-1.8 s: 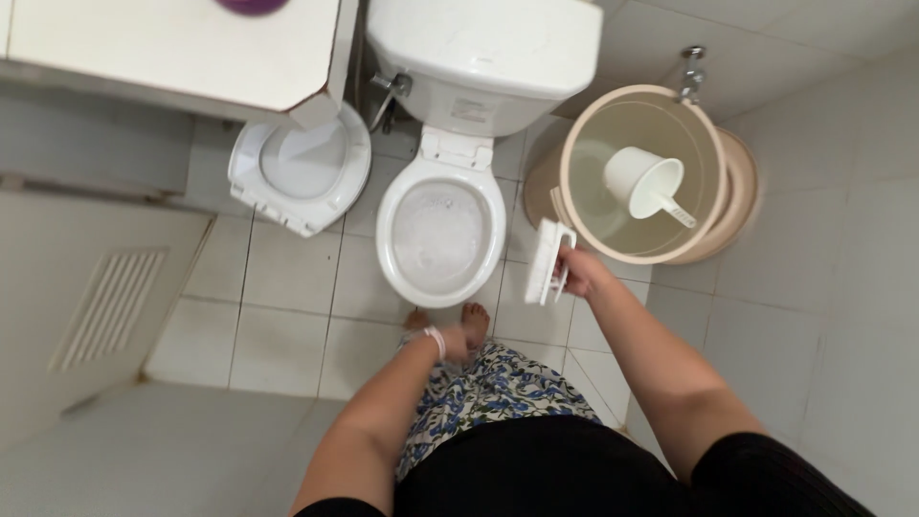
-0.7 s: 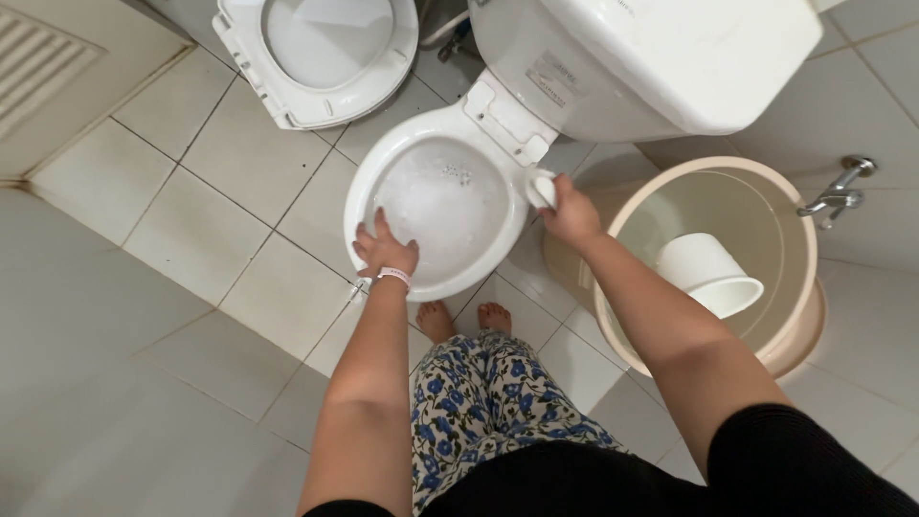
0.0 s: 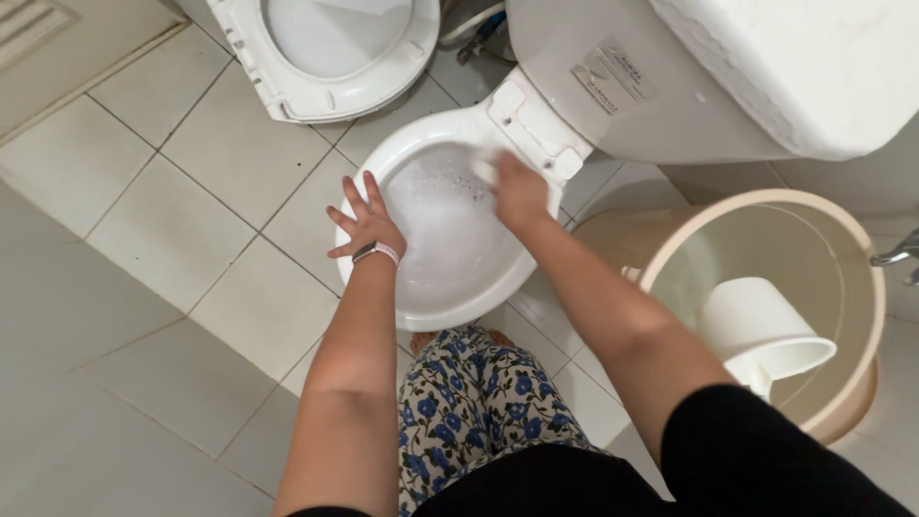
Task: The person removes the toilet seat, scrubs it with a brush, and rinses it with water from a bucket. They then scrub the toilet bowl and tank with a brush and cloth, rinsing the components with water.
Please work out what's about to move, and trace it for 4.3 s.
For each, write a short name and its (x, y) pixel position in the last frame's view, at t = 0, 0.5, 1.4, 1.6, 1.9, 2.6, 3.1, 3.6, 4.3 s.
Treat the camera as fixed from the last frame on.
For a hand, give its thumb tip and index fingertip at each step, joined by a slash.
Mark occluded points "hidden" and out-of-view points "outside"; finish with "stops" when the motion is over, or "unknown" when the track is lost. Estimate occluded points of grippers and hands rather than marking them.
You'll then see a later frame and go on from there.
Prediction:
white scrub brush: (487, 171) (461, 109) (526, 139) (477, 114) (504, 140) (532, 160) (358, 165) (368, 178) (571, 115)
left hand: (388, 240)/(365, 173) (369, 264)/(359, 189) (377, 267)/(331, 216) (378, 266)/(330, 212) (378, 268)/(329, 211) (382, 263)/(336, 209) (383, 269)/(341, 214) (391, 263)/(343, 219) (381, 257)/(335, 233)
right hand: (500, 187)/(505, 165) (479, 112)/(482, 99) (516, 166)/(547, 147) (477, 139)/(495, 118) (498, 162)/(518, 142) (524, 182)/(547, 158) (358, 186)/(376, 146) (360, 197)/(383, 157) (560, 132)/(591, 114)

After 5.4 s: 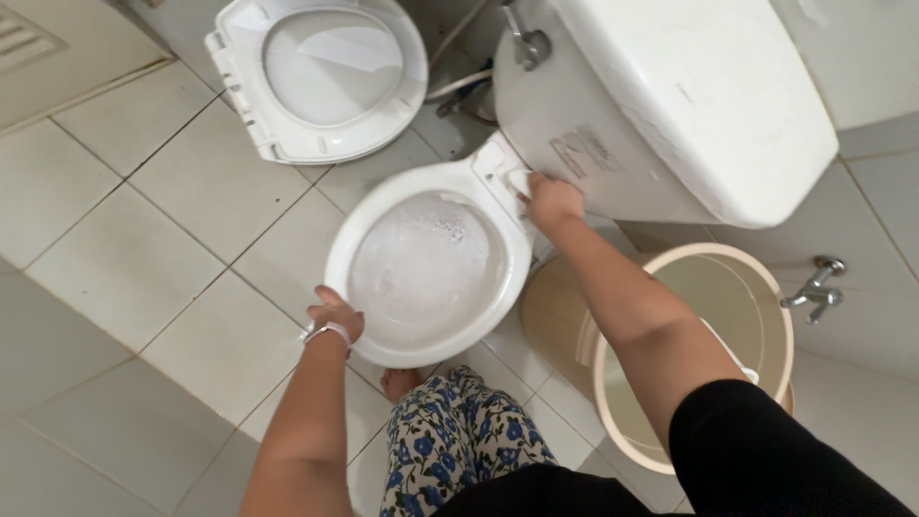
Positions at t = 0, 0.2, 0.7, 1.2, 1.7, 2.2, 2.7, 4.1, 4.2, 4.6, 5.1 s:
white scrub brush: (518, 182) (513, 188) (525, 209) (528, 60) (581, 118) (657, 192) (670, 231) (509, 146) (604, 176) (588, 200) (715, 190)
left hand: (359, 313)/(312, 288) (359, 317)/(310, 291) (360, 318)/(311, 294) (348, 312)/(300, 287) (345, 303)/(297, 278) (346, 300)/(300, 277) (336, 309)/(290, 285) (352, 297)/(322, 274) (350, 297)/(319, 273) (344, 297)/(312, 277) (346, 289)/(315, 264)
right hand: (521, 194)/(534, 189) (511, 199)/(528, 192) (532, 221)/(543, 206) (503, 79)/(533, 80) (550, 125)/(588, 121) (631, 185)/(667, 186) (650, 226)/(678, 239) (499, 169)/(510, 147) (576, 187)/(600, 181) (635, 200)/(630, 181) (746, 149)/(710, 152)

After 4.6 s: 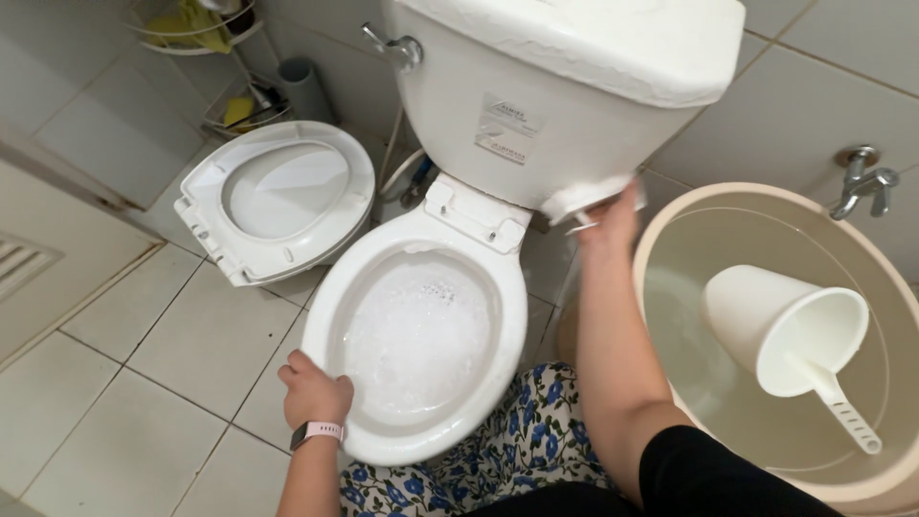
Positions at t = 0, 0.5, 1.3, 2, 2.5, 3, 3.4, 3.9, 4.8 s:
white scrub brush: (589, 200) (720, 128) (570, 111) (445, 56) (437, 151) (480, 30) (501, 66) (671, 103) (584, 58)
left hand: (343, 379)/(303, 362) (345, 371)/(305, 347) (345, 371)/(311, 348) (344, 375)/(312, 349) (346, 371)/(311, 343) (345, 375)/(310, 349) (353, 351)/(296, 320) (392, 403)/(329, 347) (483, 291)/(432, 241)
right hand: (638, 177)/(624, 163) (725, 71)/(691, 96) (525, 117)/(555, 92) (407, 89)/(408, 72) (439, 169)/(447, 154) (385, 19)/(394, 19) (444, 92)/(460, 80) (590, 135)/(605, 128) outside

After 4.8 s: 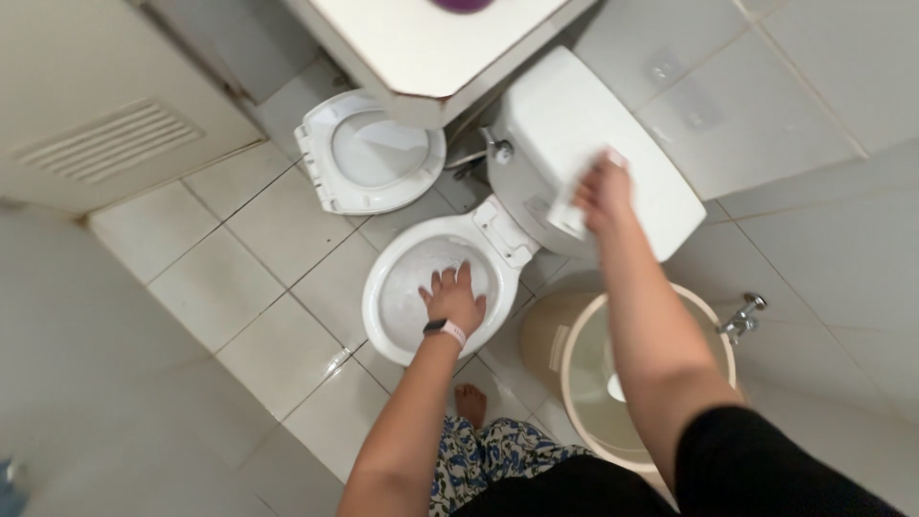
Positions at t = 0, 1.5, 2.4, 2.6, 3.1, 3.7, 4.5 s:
white scrub brush: (580, 198) (524, 162) (526, 160) (497, 219) (424, 248) (403, 235) (432, 203)
left hand: (483, 301)/(465, 263) (402, 289)/(389, 268) (403, 351)/(387, 333) (391, 353)/(374, 337) (363, 347)/(346, 335) (357, 355)/(339, 343) (351, 359)/(328, 350)
right hand: (610, 147)/(601, 171) (544, 120)/(545, 126) (514, 135)/(533, 123) (483, 197)/(492, 185) (414, 247)/(423, 223) (357, 220)/(366, 208) (363, 153)/(368, 137)

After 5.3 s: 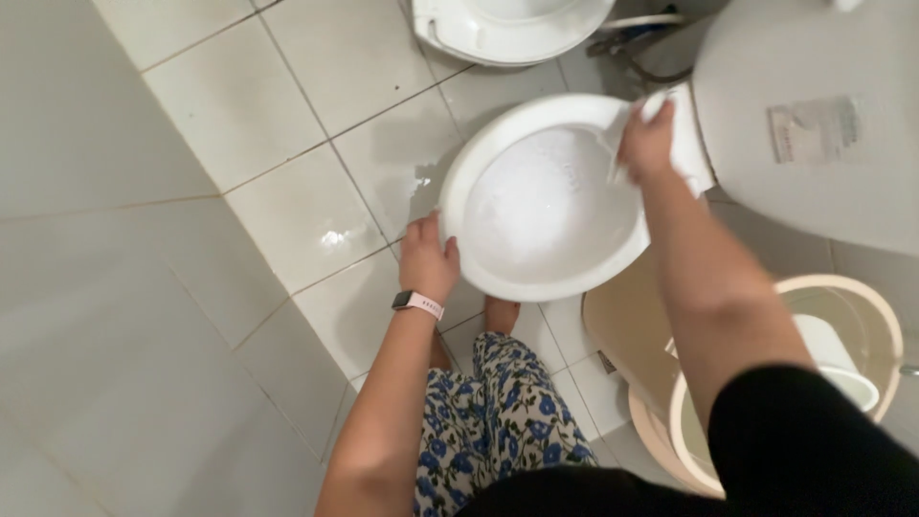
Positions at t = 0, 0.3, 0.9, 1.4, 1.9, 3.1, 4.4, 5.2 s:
white scrub brush: (639, 129) (630, 208) (594, 262) (504, 294) (504, 307) (623, 246) (480, 144) (649, 206)
left hand: (454, 242)/(437, 209) (475, 274)/(467, 231) (494, 265)/(486, 251) (495, 275)/(494, 260) (496, 275)/(477, 264) (499, 298)/(478, 300) (447, 242)/(423, 220) (454, 243)/(420, 218)
right hand: (633, 107)/(656, 98) (635, 182)/(648, 178) (587, 242)/(611, 231) (499, 287)/(509, 270) (498, 315)/(498, 311) (646, 232)/(635, 221) (501, 115)/(516, 120) (593, 210)/(595, 200)

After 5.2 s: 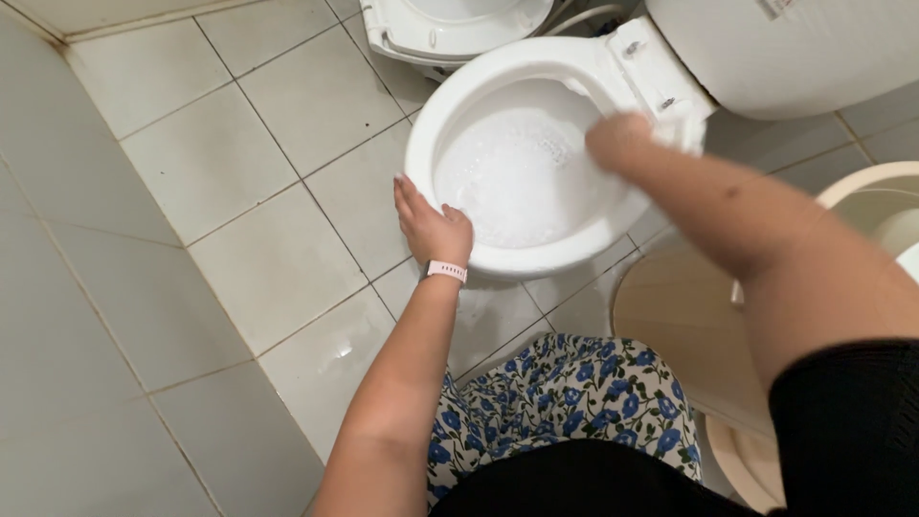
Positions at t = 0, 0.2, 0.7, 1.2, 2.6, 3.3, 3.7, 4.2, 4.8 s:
white scrub brush: (672, 134) (624, 89) (631, 70) (463, 219) (661, 199) outside outside outside outside
left hand: (446, 208)/(399, 179) (448, 211)/(401, 178) (453, 210)/(408, 175) (433, 200)/(404, 176) (542, 242)/(528, 227) (450, 24)/(443, 44) (443, 2)/(441, 18) outside outside
right hand: (606, 159)/(607, 153) (571, 111)/(578, 117) (592, 109)/(582, 109) (460, 202)/(458, 204) (662, 164)/(661, 154) outside outside outside outside

